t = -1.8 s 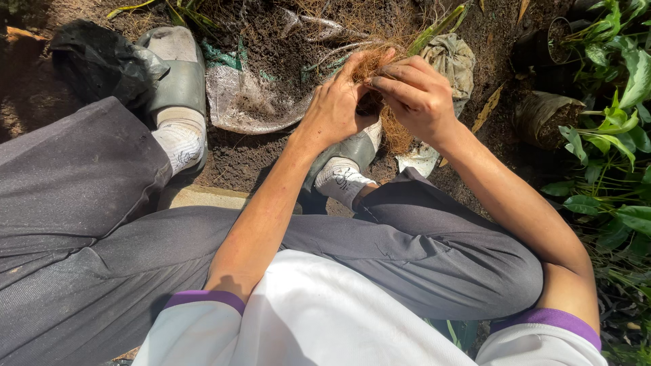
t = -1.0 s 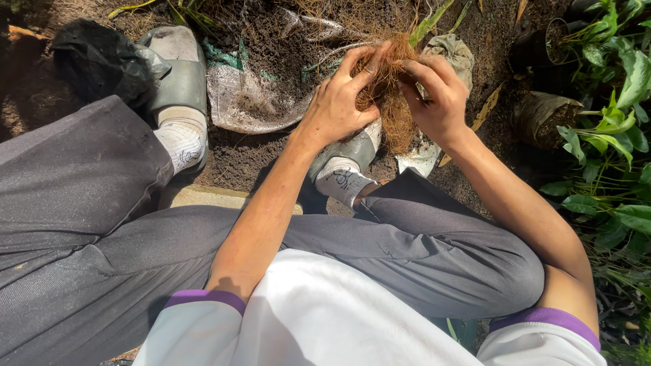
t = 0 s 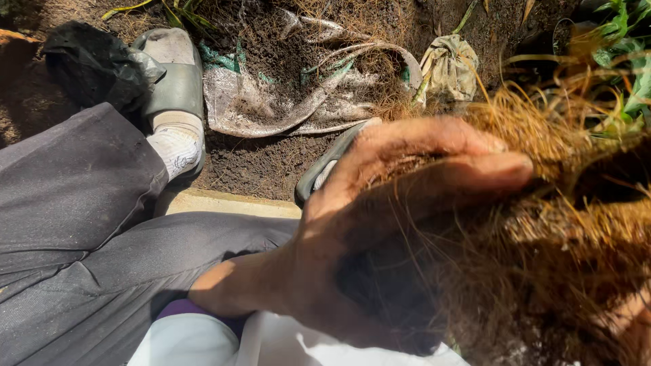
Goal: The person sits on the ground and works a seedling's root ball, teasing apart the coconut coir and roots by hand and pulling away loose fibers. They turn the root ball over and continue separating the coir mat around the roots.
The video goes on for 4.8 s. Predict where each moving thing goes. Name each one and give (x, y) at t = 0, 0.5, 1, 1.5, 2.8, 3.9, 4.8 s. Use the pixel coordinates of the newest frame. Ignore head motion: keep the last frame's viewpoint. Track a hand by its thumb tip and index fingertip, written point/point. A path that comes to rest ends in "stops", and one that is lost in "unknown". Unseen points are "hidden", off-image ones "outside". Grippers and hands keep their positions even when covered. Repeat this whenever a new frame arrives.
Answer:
seedling with coconut coir root ball: (554, 249) (542, 259) (507, 160) (353, 28) (345, 52) (339, 51) (360, 52)
left hand: (435, 280)/(444, 176) outside/(517, 255) (447, 199)/(431, 48) (361, 70)/(313, 21) (317, 60)/(333, 43) (347, 61)/(296, 14) (362, 73)/(326, 23)

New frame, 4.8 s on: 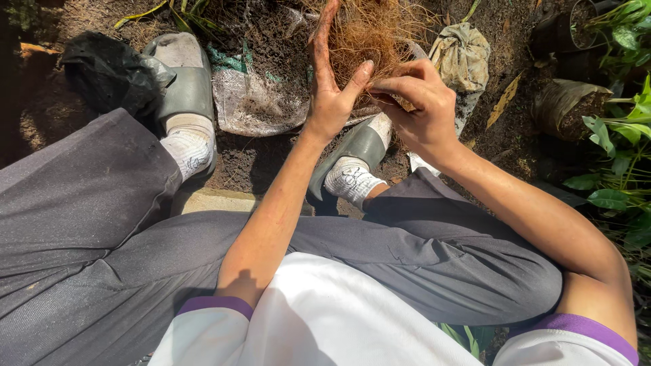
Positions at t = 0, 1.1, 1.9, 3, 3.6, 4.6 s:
seedling with coconut coir root ball: (366, 46) (379, 56) (389, 66) (384, 67) (370, 66) (363, 57)
left hand: (369, 67)/(331, 18) (383, 91)/(371, 29) (391, 98)/(384, 45) (389, 99)/(351, 39) (378, 90)/(343, 40) (352, 66)/(338, 46)
right hand: (375, 100)/(376, 81) (403, 92)/(387, 75) (421, 76)/(409, 45) (424, 80)/(424, 53) (390, 85)/(390, 44) (382, 119)/(363, 109)

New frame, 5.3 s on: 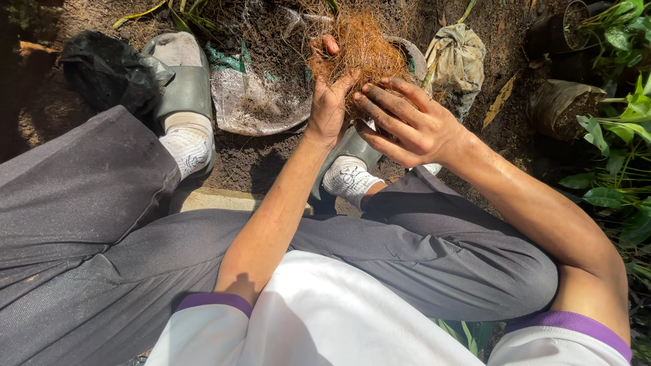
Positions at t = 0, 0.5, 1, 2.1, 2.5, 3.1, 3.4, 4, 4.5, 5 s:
seedling with coconut coir root ball: (362, 59) (362, 59) (355, 53) (368, 52) (364, 58) (361, 58) (358, 54) (352, 48) (337, 44) (336, 44)
left hand: (355, 72)/(340, 49) (356, 71)/(338, 50) (344, 63)/(327, 39) (345, 66)/(331, 34) (356, 68)/(342, 42) (346, 72)/(346, 52) (349, 75)/(339, 46) (352, 70)/(323, 26) (333, 59)/(305, 22) (349, 56)/(314, 24)
right hand: (372, 130)/(366, 122) (368, 135)/(359, 127) (358, 180)/(347, 153) (408, 79)/(442, 17) (385, 97)/(385, 89) (372, 130)/(359, 121) (371, 128)/(354, 117) (435, 57)/(426, 31) (397, 82)/(405, 70) (393, 92)/(393, 80)

